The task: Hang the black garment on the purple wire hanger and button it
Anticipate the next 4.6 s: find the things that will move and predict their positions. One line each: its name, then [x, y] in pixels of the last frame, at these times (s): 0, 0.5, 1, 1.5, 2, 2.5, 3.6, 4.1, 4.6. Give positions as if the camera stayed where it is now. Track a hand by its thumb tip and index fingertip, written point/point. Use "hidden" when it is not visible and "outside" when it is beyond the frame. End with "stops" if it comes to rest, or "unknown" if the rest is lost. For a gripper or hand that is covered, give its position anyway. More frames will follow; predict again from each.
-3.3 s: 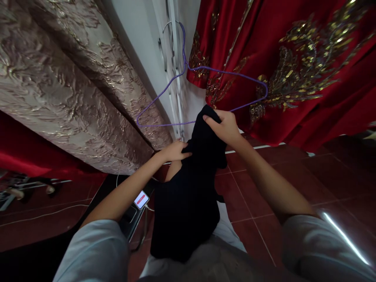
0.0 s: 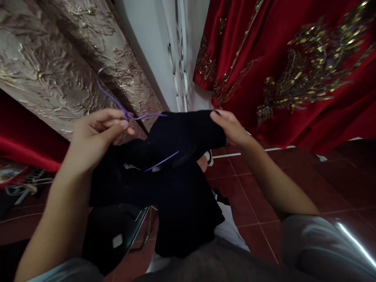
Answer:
black garment: [173, 179] [184, 158] [190, 157] [189, 155] [189, 152] [189, 151] [184, 149] [185, 156] [190, 164]
purple wire hanger: [132, 123] [175, 75] [180, 82] stops
left hand: [128, 123]/[129, 118] [169, 144]/[176, 130] [184, 155]/[192, 157] [180, 163]/[184, 163] [186, 161]/[178, 157] [185, 162]/[182, 160] [192, 157]/[192, 151] [173, 101]/[168, 103] unknown
right hand: [209, 111]/[201, 119] [251, 83]/[230, 91] [199, 150]/[199, 161] [193, 160]/[195, 171] [185, 155]/[185, 165] [188, 156]/[192, 160] [189, 95]/[185, 104] [188, 121]/[193, 129] [189, 150]/[190, 157]

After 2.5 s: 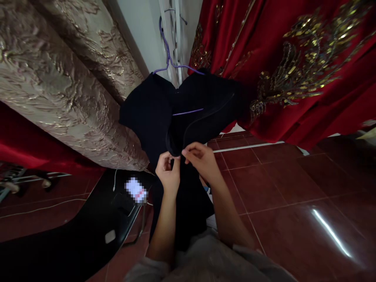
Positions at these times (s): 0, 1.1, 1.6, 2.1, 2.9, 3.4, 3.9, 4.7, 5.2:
black garment: [182, 145] [177, 143] [178, 150] [183, 158] [180, 182] [177, 181] [180, 166] [176, 169] [187, 150]
left hand: [179, 156]/[175, 154] [185, 151]/[185, 146] [165, 91]/[159, 93] unknown
right hand: [182, 150]/[185, 154] [182, 85]/[178, 95] [182, 114]/[186, 123] [183, 144]/[183, 151] [180, 128]/[179, 129] [182, 110]/[177, 108] [205, 100]/[209, 105] [204, 110]/[202, 112] unknown

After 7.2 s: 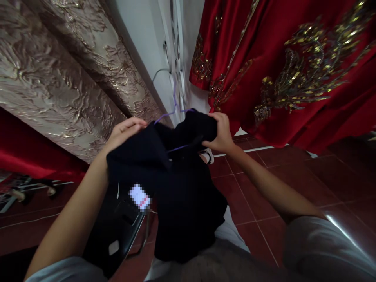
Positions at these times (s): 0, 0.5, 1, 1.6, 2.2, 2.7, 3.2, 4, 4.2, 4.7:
black garment: [179, 182] [183, 160] [184, 158] [187, 155] [189, 152] [188, 160] [189, 162] [188, 202] [187, 187] [190, 177]
purple wire hanger: [177, 114] [183, 66] [189, 78] stops
left hand: [139, 124]/[142, 125] [158, 135]/[154, 128] [163, 150]/[158, 146] [186, 171]/[185, 169] [192, 163]/[190, 165] [191, 109]/[187, 109] [157, 137]/[156, 138] [180, 147]/[184, 157] [167, 159]/[164, 156] [143, 140]/[140, 144]
right hand: [203, 139]/[208, 115] [215, 110]/[223, 76] [188, 142]/[193, 132] [189, 163]/[193, 175] [203, 87]/[196, 104] [196, 113]/[198, 125] [187, 144]/[188, 152] [178, 155]/[175, 154] [192, 135]/[199, 134] [210, 113]/[218, 120]

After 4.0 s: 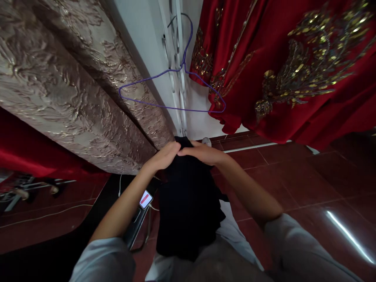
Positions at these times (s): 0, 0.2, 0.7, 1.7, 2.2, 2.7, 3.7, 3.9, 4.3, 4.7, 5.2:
black garment: [188, 200] [188, 185] [190, 174] [187, 179] [195, 157] [196, 154] [175, 181] [170, 186] [178, 156] [182, 154] [184, 152]
purple wire hanger: [180, 81] [180, 81] [180, 81] [190, 83] [182, 73] [184, 71] [122, 130] [119, 128] [148, 79] [151, 66] [147, 67]
left hand: [179, 144]/[184, 155] [167, 157]/[164, 155] [142, 138]/[139, 143] [156, 96]/[153, 97] [151, 94]/[149, 88] [148, 101]/[149, 98] [130, 131]/[136, 143] [125, 126]/[130, 140] [120, 115]/[114, 101] [166, 139]/[165, 125] [173, 143]/[170, 138]
right hand: [178, 153]/[175, 151] [192, 132]/[199, 131] [209, 109]/[218, 117] [206, 120]/[208, 123] unknown

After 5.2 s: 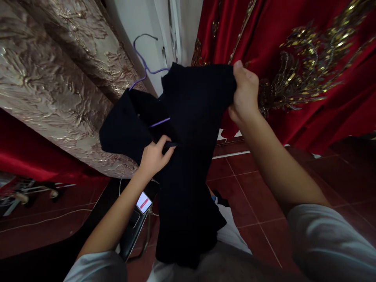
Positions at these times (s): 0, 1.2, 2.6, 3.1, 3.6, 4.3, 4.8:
black garment: [183, 157] [183, 156] [183, 152] [186, 161] [193, 167] [187, 197] [184, 190]
purple wire hanger: [147, 77] [173, 84] stops
left hand: [172, 147]/[170, 143] [187, 171]/[173, 158] [189, 159]/[187, 149] [148, 101]/[149, 103] unknown
right hand: [240, 51]/[230, 76] [188, 170]/[192, 169] [181, 88]/[184, 107] [184, 132]/[191, 139] [189, 159]/[193, 167] [189, 146]/[194, 150] [185, 115]/[188, 121]

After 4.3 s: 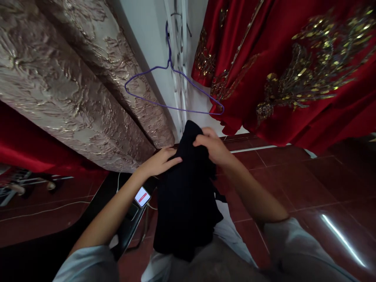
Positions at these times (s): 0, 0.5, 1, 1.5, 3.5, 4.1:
black garment: [187, 192] [184, 185] [191, 180] [189, 175] [198, 152] [185, 183]
purple wire hanger: [172, 78] [172, 78] [172, 78] [172, 78] [178, 68] [150, 127]
left hand: [180, 156]/[184, 156] [169, 164]/[170, 156] [170, 170]/[176, 167] [146, 149]/[149, 145] [152, 90]/[147, 103] [162, 116]/[163, 121]
right hand: [191, 140]/[196, 145] [187, 109]/[190, 115] [214, 106]/[225, 114] [219, 106]/[229, 113] [284, 48]/[248, 65] [190, 134]/[185, 107]

